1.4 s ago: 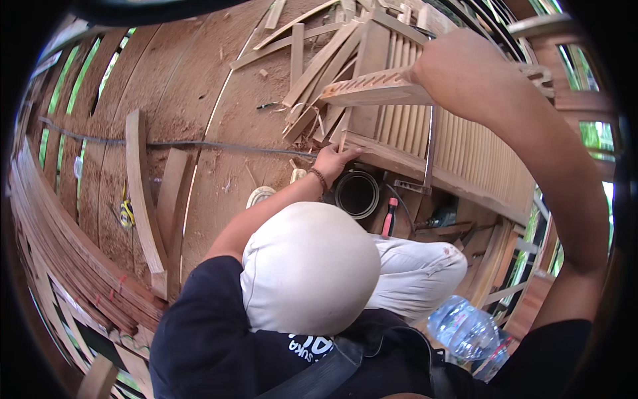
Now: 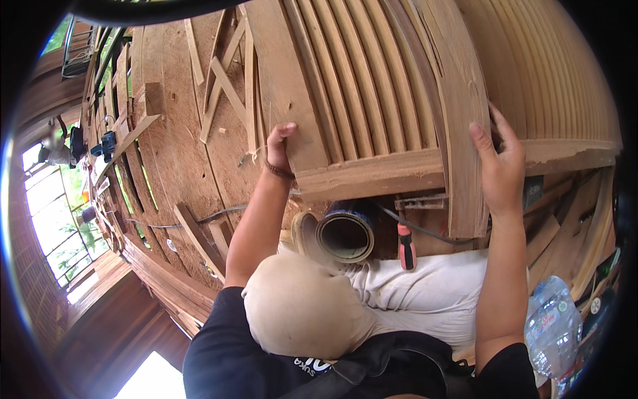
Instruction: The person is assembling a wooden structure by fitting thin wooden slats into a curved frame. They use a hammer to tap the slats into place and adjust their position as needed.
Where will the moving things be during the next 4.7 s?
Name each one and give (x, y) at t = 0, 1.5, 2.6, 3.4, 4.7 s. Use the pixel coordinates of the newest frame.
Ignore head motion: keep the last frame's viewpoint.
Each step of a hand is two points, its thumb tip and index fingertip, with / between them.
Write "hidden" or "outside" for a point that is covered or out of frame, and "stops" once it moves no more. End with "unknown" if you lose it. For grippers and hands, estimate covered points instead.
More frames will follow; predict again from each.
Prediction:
wooden plank with slotted edge: (459, 95) (376, 133) (379, 135) (393, 144) (401, 249)
left hand: (291, 126)/(307, 115) (295, 82)/(311, 98) (297, 81)/(314, 97) (298, 79)/(314, 96) (309, 67)/(325, 80)
right hand: (473, 122)/(481, 101) (395, 202)/(413, 149) (396, 206)/(415, 154) (408, 219)/(427, 166) (399, 308)/(426, 265)

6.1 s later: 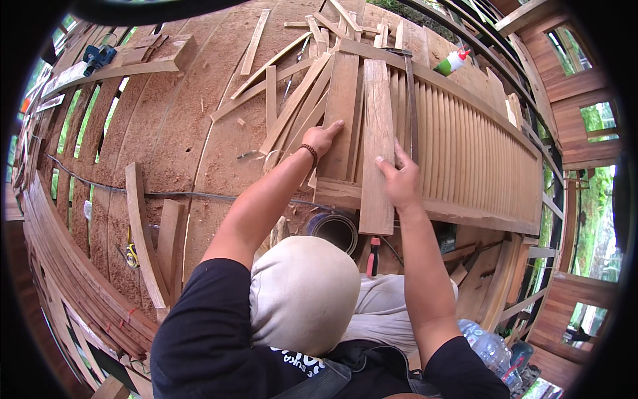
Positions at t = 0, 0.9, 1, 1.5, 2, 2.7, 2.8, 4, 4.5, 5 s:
wooden plank with slotted edge: (379, 143) (402, 132) (399, 88) (245, 36) (213, 39) (331, 53) (317, 38) hidden (281, 2) (437, 159)
left hand: (341, 123)/(332, 137) (336, 152)/(329, 156) (337, 173)/(329, 172) (343, 174)/(337, 172) (343, 173)/(334, 172) (349, 178)/(333, 173) (348, 177)/(333, 173) (344, 170)/(333, 173) (341, 171)/(336, 177) (339, 160)/(321, 159)
right hand: (379, 158)/(391, 141) (402, 180)/(419, 140) (428, 147)/(428, 97) (309, 29)/(269, 13) (269, 38)/(244, 21) (350, 50)/(340, 46) (332, 42)/(319, 37) (318, 1)/outside (327, 3)/outside (433, 195)/(447, 179)

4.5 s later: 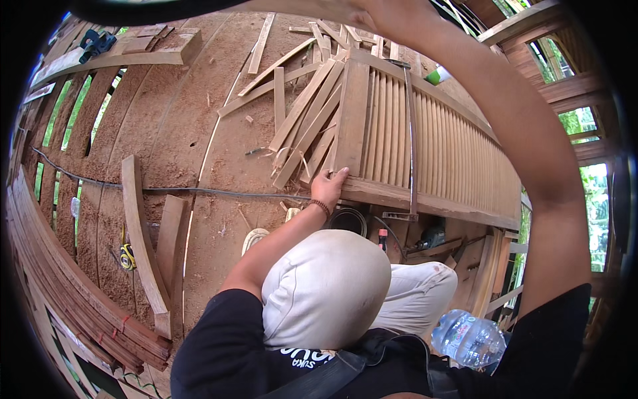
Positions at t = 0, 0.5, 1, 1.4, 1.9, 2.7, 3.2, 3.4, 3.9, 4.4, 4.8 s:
wooden plank with slotted edge: (319, 8) (432, 158) (390, 161) (408, 174) (415, 146) (388, 134) (417, 151) (426, 150) (393, 147) (389, 145) (395, 142)
left hand: (345, 169)/(338, 176) (342, 159)/(322, 158) (335, 152)/(320, 161) (307, 161)/(321, 171) (336, 189)/(336, 191) (348, 191)/(343, 194) (340, 191)/(336, 195) (323, 172)/(312, 167) (335, 141)/(316, 151) stops
right hand: (362, 17)/(351, 2) (430, 189)/(440, 175) (386, 193)/(398, 175) (401, 209)/(411, 191) (455, 161)/(434, 136) (408, 128)/(401, 111) (447, 170)/(432, 135) (438, 195)/(445, 174) (391, 170)/(403, 156) stops

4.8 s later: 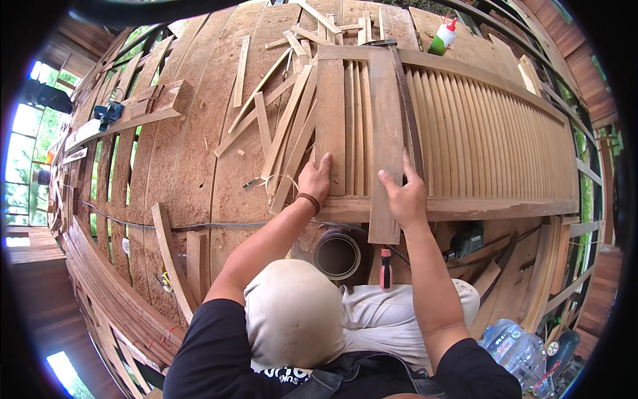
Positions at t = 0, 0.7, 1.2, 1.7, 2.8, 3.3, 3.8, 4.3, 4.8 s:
left hand: (326, 154)/(320, 169) (327, 155)/(318, 171) (328, 156)/(319, 170) (327, 155)/(320, 169) (319, 118)/(316, 138) (321, 117)/(318, 137) (327, 117)/(319, 137) stops

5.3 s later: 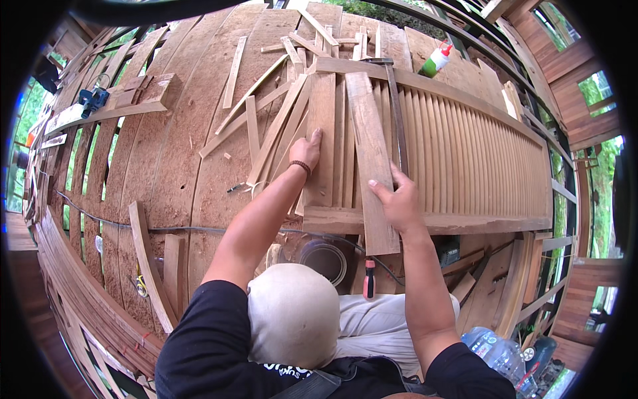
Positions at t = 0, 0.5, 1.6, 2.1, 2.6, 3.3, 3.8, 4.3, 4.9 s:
wooden plank with slotted edge: (373, 160) (372, 158) (439, 184) (439, 183) (436, 183) (437, 181) (436, 179) (376, 97) (295, 35)
left hand: (318, 128)/(310, 147) (319, 128)/(310, 147) (332, 122)/(296, 123) (330, 121)/(304, 125) (328, 122)/(300, 130) (320, 106)/(307, 124) (314, 125)/(309, 138) (334, 189)/(320, 194) (338, 189)/(325, 194)
right hand: (372, 181)/(389, 162) (370, 178)/(389, 159) (431, 205)/(442, 196) (431, 204)/(440, 197) (430, 202)/(440, 196) (431, 201)/(440, 196) (430, 199)/(438, 192) (422, 137)/(407, 97) (285, 49)/(287, 46)

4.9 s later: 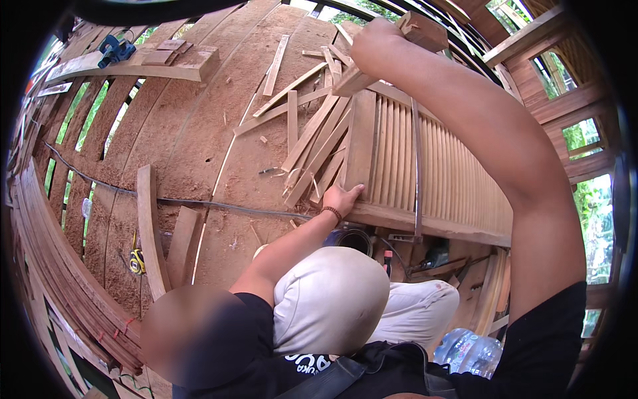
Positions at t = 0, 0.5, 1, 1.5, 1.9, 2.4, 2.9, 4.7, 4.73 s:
wooden plank with slotted edge: (384, 55) (383, 66) (432, 137) (392, 133) (367, 137) (391, 154) (442, 140) (443, 197) (443, 197)
left hand: (363, 187)/(346, 191) (359, 186)/(342, 191) (344, 195)/(344, 197) (354, 209)/(351, 212) (357, 211)/(352, 215) (359, 212)/(353, 215) (341, 200)/(341, 203) (232, 247)/(232, 242) (233, 251)/(234, 245)
right hand: (375, 62)/(373, 60) (398, 77)/(392, 69) (458, 171)/(452, 143) (423, 131)/(386, 115) (399, 125)/(363, 116) (406, 128)/(371, 116) (490, 148)/(472, 119) (428, 203)/(426, 207) (428, 203)/(426, 207)

